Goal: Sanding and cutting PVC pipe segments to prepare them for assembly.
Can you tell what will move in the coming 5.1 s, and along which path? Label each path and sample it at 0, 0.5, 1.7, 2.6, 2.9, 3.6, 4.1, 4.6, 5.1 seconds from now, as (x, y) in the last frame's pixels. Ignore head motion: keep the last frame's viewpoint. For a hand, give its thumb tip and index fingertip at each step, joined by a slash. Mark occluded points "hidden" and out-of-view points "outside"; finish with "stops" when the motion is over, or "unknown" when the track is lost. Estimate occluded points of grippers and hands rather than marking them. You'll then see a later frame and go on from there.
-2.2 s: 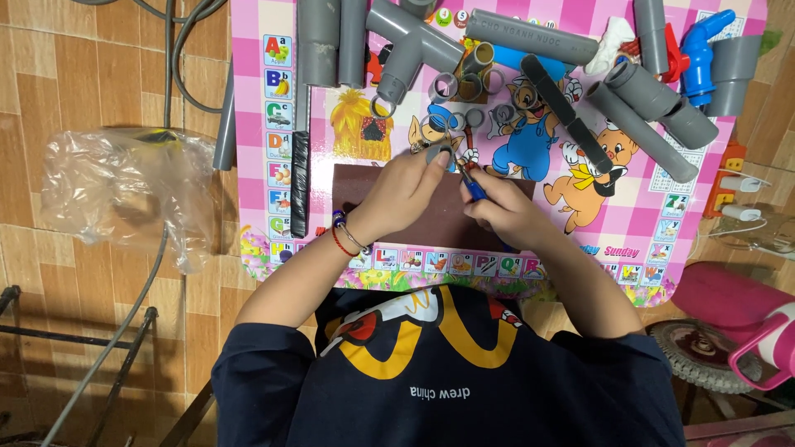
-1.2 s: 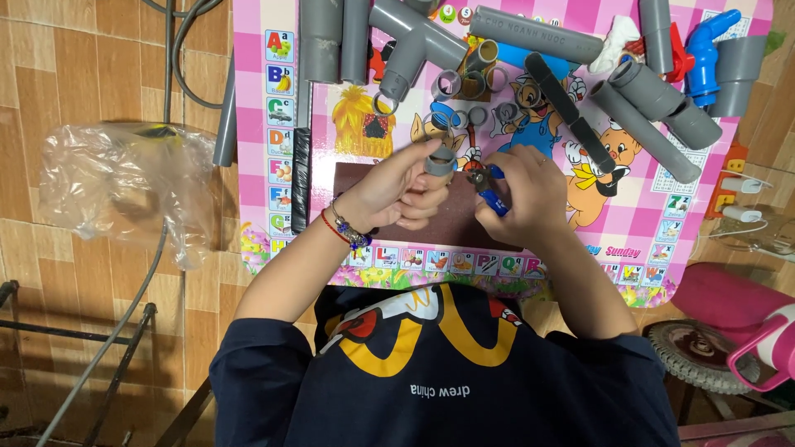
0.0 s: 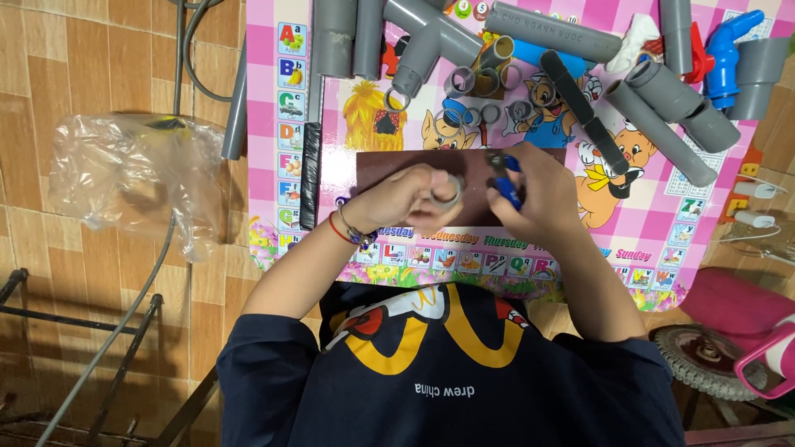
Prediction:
blue-handled cutting pliers: (504, 179) (494, 186) (487, 179) (490, 162) (493, 160) (507, 169) (506, 161) (503, 167) (528, 150)
short grey PVC pipe piece: (446, 190) (459, 166) (459, 155) (458, 156) (460, 156) (464, 151) (468, 161) (465, 162) (458, 158)
left hand: (439, 179)/(409, 210) (461, 177)/(468, 166) (467, 155)/(457, 169) (460, 160)/(466, 167) (462, 156)/(464, 171) (459, 143)/(458, 179) (465, 164)/(469, 177) (466, 166)/(469, 176) (454, 155)/(455, 176)
right hand: (488, 192)/(497, 166) (473, 200)/(489, 184) (474, 188)/(482, 177) (481, 159)/(493, 148) (485, 158)/(495, 153) (505, 167)/(503, 156) (509, 155)/(504, 130) (509, 165)/(495, 146) (515, 152)/(518, 139)

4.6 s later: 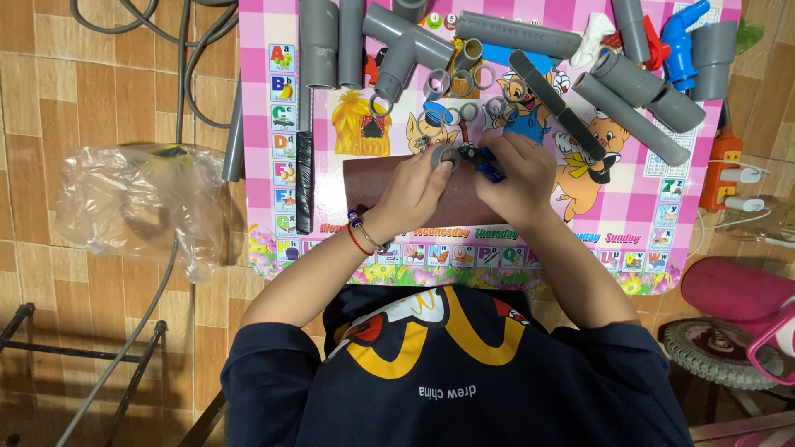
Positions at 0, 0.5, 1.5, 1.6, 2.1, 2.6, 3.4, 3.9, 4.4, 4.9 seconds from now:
blue-handled cutting pliers: (483, 161) (506, 144) (487, 165) (487, 165) (485, 163) (485, 161) (489, 166) (506, 168) (508, 171) (483, 207)
short grey PVC pipe piece: (445, 158) (438, 155) (450, 160) (450, 161) (447, 157) (447, 155) (448, 159) (424, 161) (441, 194) (457, 201)
left hand: (445, 161)/(450, 172) (434, 152)/(439, 174) (456, 169)/(454, 160) (456, 169)/(455, 160) (457, 166)/(455, 161) (453, 159)/(451, 164) (450, 155)/(446, 174) (417, 146)/(416, 187) (439, 192)/(427, 213) (447, 195)/(446, 212)
right hand: (490, 159)/(473, 142) (494, 148)/(494, 134) (479, 159)/(481, 143) (481, 158)/(481, 143) (487, 161)/(481, 152) (487, 159)/(475, 148) (487, 167)/(474, 161) (478, 171)/(474, 166) (481, 168)/(477, 154) (452, 208)/(447, 187)

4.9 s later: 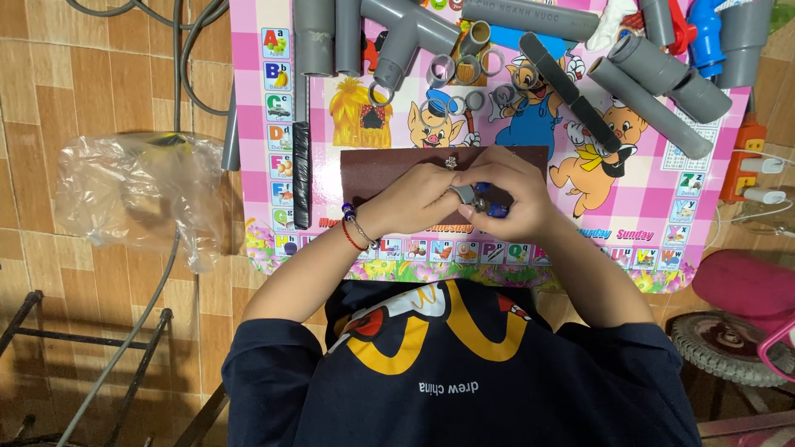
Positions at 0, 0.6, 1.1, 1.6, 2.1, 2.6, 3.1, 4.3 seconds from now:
blue-handled cutting pliers: (491, 201) (504, 167) (488, 172) (490, 173) (492, 170) (487, 164) (493, 161) (503, 170)
short grey PVC pipe piece: (463, 194) (454, 155) (450, 158) (450, 159) (453, 156) (449, 149) (455, 157) (423, 177)
left hand: (453, 188)/(452, 205) (455, 159)/(455, 186) (463, 175)/(446, 174) (463, 174)/(447, 171) (462, 170)/(455, 163) (448, 144)/(447, 170) (450, 139)/(433, 178) (420, 161)/(414, 202)
right hand: (458, 202)/(453, 180) (486, 171)/(479, 168) (464, 180)/(478, 154) (473, 172)/(474, 154) (476, 166)/(478, 159) (489, 161)/(487, 164) (492, 140)/(493, 143) (493, 162)/(474, 149)

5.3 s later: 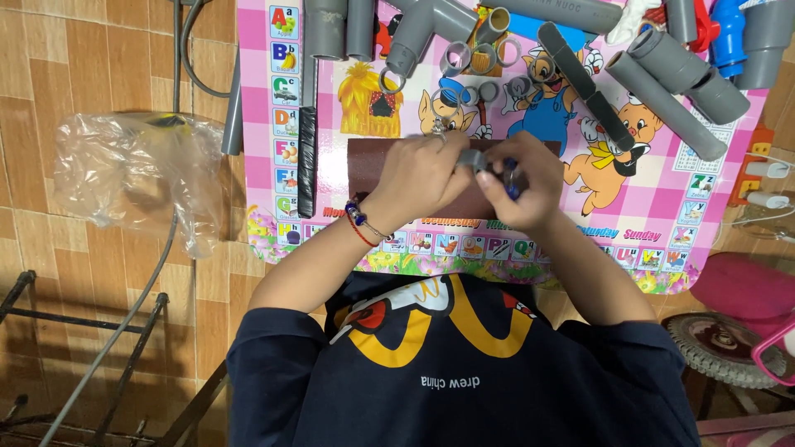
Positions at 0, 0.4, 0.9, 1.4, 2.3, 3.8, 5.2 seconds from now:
blue-handled cutting pliers: (509, 178) (565, 142) (531, 139) (534, 138) (491, 148) (509, 137) (494, 159)
short grey PVC pipe piece: (472, 161) (418, 117) (450, 91) (437, 97) (413, 108) stops
short grey PVC pipe piece with angled end: (482, 60) (482, 60) (482, 60) (484, 93) (489, 152) (471, 98) (480, 115)
left hand: (461, 162)/(463, 148) (409, 115)/(393, 93) (439, 85)/(439, 73) (488, 74)/(480, 69) (488, 165)/(452, 171) (457, 104)/(477, 74) (461, 117)/(491, 85)
right hand: (480, 175)/(485, 168) (558, 126)/(543, 118) (521, 122)/(523, 111) (519, 128)/(519, 113) (462, 159)/(482, 126) (475, 153)/(496, 106) (493, 158)/(460, 154)

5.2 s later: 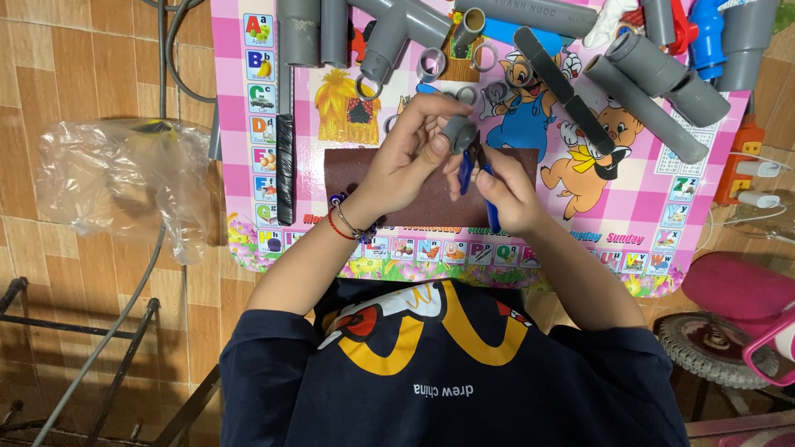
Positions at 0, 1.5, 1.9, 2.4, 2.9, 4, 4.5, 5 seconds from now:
short grey PVC pipe piece with angled end: (458, 133) (455, 122) (452, 117) (454, 117) (452, 115) (455, 140) stops
brown sandpaper sheet: (430, 189) (430, 189) (430, 189) (430, 189) (430, 189) (446, 176) stops
left hand: (441, 135)/(470, 103) (444, 126)/(464, 97) (451, 125)/(458, 97) (454, 127)/(457, 98) (451, 122)/(455, 99) (447, 154)/(459, 116) (455, 153)/(463, 115) (456, 154)/(464, 115)
right hand: (476, 172)/(445, 168) (477, 160)/(453, 174) (470, 159)/(448, 177) (469, 161)/(448, 181) (466, 161)/(448, 184) (503, 153)/(452, 155) (494, 148)/(456, 173) (499, 153)/(458, 169)

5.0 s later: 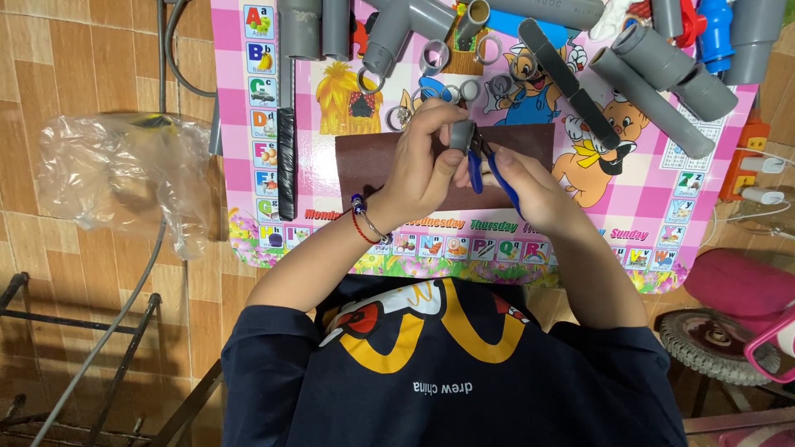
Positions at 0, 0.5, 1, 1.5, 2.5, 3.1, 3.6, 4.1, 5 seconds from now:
blue-handled cutting pliers: (483, 163) (484, 161) (483, 162) (483, 164) (484, 128) (472, 106) (478, 126) (483, 129) outside
short grey PVC pipe piece with angled end: (461, 135) (461, 133) (460, 134) (462, 134) (458, 110) (446, 92) (437, 86) (443, 88) (482, 108)
left hand: (459, 150)/(468, 111) (456, 148)/(468, 112) (448, 142)/(464, 109) (453, 148)/(467, 111) (458, 122)/(462, 93) (446, 99)/(443, 73) (444, 91)/(438, 79) (451, 92)/(436, 83) (496, 123)/(489, 85)
right hand: (503, 149)/(461, 166) (502, 150)/(461, 144) (502, 151)/(460, 147) (502, 149)/(461, 160) (486, 127)/(475, 148) (474, 111)/(478, 144) (466, 103)/(480, 145) (469, 105)/(486, 147) outside

